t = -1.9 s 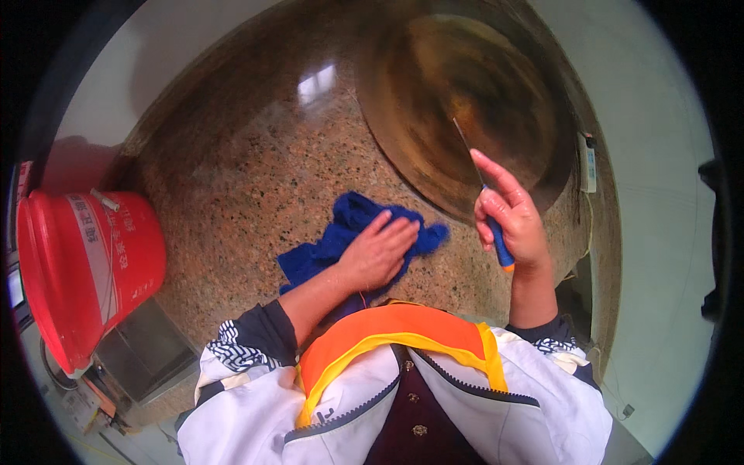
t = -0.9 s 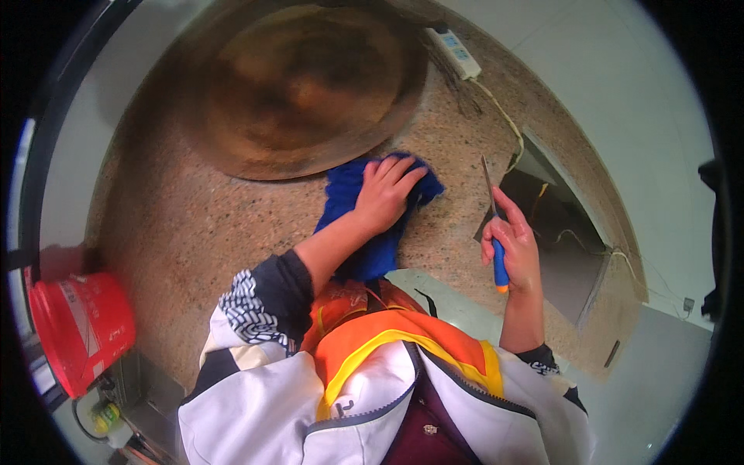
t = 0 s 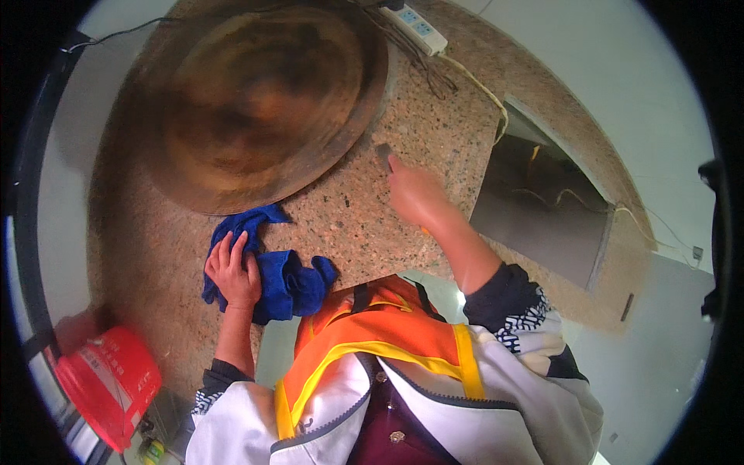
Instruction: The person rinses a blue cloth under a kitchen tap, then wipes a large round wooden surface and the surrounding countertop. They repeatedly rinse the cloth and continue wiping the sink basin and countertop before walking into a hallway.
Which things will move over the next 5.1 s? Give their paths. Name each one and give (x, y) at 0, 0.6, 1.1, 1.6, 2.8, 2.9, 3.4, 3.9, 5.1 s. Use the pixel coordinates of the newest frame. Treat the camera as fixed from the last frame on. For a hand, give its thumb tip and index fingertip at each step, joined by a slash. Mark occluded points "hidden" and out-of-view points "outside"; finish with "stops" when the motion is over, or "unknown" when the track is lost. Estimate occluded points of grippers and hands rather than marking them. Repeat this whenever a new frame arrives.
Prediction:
blue cloth: (270, 270) (271, 268) (270, 266) (316, 243) (314, 235) (335, 237) (223, 380) (207, 347) (236, 460)
scraper with blue and orange handle: (395, 174) (411, 194) (413, 165) (452, 210) (476, 179) (468, 186) (306, 295) (223, 314) (198, 365)
left hand: (247, 255)/(243, 233) (255, 256)/(249, 234) (256, 254)/(251, 232) (316, 223)/(327, 204) (357, 247)/(337, 225) (386, 226)/(368, 200) (207, 377)/(197, 377) (213, 328)/(195, 317) (218, 452)/(213, 453)
right hand: (394, 168)/(395, 150) (390, 162)/(394, 155) (396, 164)/(398, 148) (444, 194)/(447, 172) (464, 175)/(453, 147) (448, 186)/(437, 157) (278, 323)/(260, 300) (211, 327)/(195, 310) (203, 370)/(186, 371)

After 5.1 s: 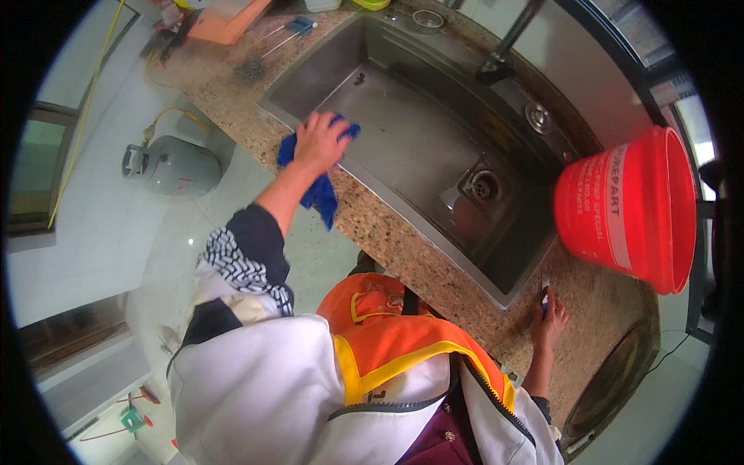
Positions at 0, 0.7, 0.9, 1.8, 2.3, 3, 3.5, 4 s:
blue cloth: (314, 169) (292, 146) (283, 137) (288, 136) (288, 132) (405, 73) (421, 82) (422, 96)
scraper with blue and orange handle: (545, 300) hidden hidden hidden hidden (551, 279) stops
gooseneck kitchen tap: (523, 21) (525, 2) (550, 17) outside outside outside (537, 7) (543, 11)
left hand: (345, 140)/(344, 126) (284, 119)/(276, 110) (282, 111)/(276, 102) (288, 113)/(284, 101) (287, 108)/(282, 99) (384, 35)/(404, 43) (404, 46)/(425, 54) (410, 57)/(429, 65)
right hand: (541, 308)/(553, 286) (497, 81)/(508, 78) (481, 88)/(488, 78) (445, 8)/(448, 7) (429, 4)/(414, 6) (447, 47)/(465, 32) outside (504, 96)/(505, 98)

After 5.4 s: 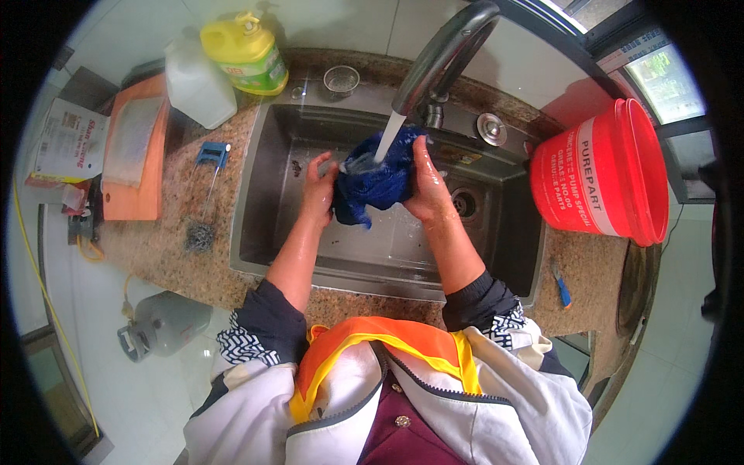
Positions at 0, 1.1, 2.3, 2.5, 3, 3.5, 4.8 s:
blue cloth: (375, 177) (358, 178) (401, 186) (387, 185) (353, 184) (382, 201) (372, 185)
left hand: (330, 158)/(338, 158) (333, 160)/(349, 150) (416, 203)/(399, 174) (399, 167)/(375, 161) (350, 143)/(335, 152) (390, 183)/(377, 184) (353, 144)/(360, 148)
right hand: (413, 141)/(388, 140) (384, 197)/(379, 172) (419, 157)/(379, 178) (387, 165)/(366, 168) (364, 170)/(356, 167) (379, 167)/(360, 169) (386, 165)/(370, 164)

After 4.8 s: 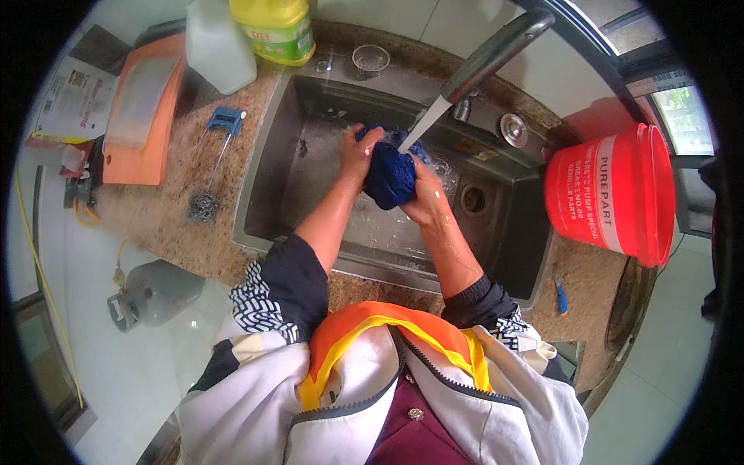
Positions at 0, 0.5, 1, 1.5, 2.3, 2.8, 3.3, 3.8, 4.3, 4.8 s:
blue cloth: (391, 170) (400, 164) (405, 145) (394, 166) (392, 159) (404, 166) (379, 171) (377, 151) (393, 168) (402, 157)
left hand: (377, 126)/(381, 130) (397, 130)/(409, 134) (411, 119)/(398, 115) (369, 118)/(387, 124) (397, 133)/(382, 135) (387, 134)/(378, 131) (449, 200)/(442, 182) (367, 119)/(360, 105) (394, 132)/(402, 129) (401, 127)/(385, 115)
right hand: (409, 151)/(392, 148) (406, 171)/(397, 161) (396, 172)/(423, 146) (420, 165)/(394, 163) (423, 146)/(403, 149) (430, 153)/(419, 147) (429, 149)/(391, 156) (416, 152)/(394, 153) (404, 171)/(385, 171) (397, 166)/(402, 156)

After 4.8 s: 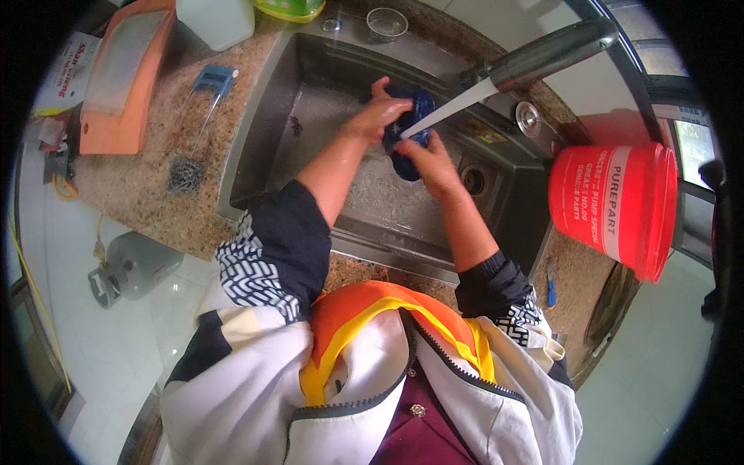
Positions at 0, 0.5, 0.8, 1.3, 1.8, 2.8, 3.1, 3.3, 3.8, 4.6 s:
blue cloth: (409, 131) (405, 134) (412, 112) (422, 139) (347, 140) (230, 187) (235, 187) (247, 187) (255, 185) (249, 189)
left hand: (412, 99)/(393, 84) (421, 104)/(409, 91) (422, 93)/(399, 76) (422, 95)/(432, 99) (335, 105)/(329, 102) (207, 168)/(197, 160) (213, 166)/(201, 157) (221, 165)/(213, 156) (230, 160)/(219, 151) (226, 172)/(217, 162)
right hand: (404, 141)/(409, 130) (398, 150)/(394, 146) (397, 144)/(413, 130) (437, 149)/(411, 141) (443, 105)/(424, 98) (353, 189)/(346, 182) (311, 203)/(311, 196) (404, 195)/(410, 198) (404, 218)/(407, 212) (311, 140)/(311, 121)

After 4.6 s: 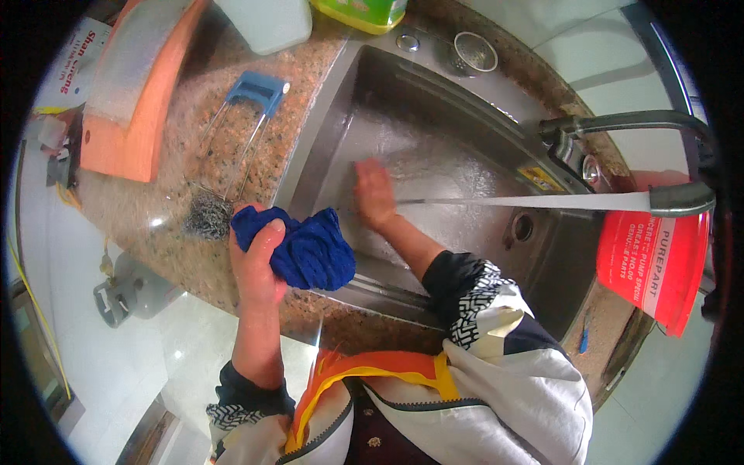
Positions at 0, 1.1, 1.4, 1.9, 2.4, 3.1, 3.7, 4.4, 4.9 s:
blue cloth: (305, 248) (309, 243) (341, 242) (379, 241) (394, 237) (430, 224) (413, 251) (420, 254) (418, 264)
small dark scrap of debris: hidden hidden hidden hidden hidden hidden hidden (584, 259) (594, 276)
left hand: (275, 225)/(259, 206) (278, 213)/(269, 195) (310, 207)/(297, 188) (357, 201)/(346, 182) (377, 192)/(371, 183) (419, 174)/(420, 171) (392, 204)/(395, 204) (407, 206)/(410, 204) (400, 216)/(401, 213)
right hand: (360, 173)/(362, 151) (469, 237)/(472, 238) (431, 265)/(434, 258) (466, 214)/(463, 207) (426, 198)/(419, 193) (552, 239)/(553, 234) (493, 220)/(494, 217) (573, 253)/(567, 242) (583, 263)/(575, 250)

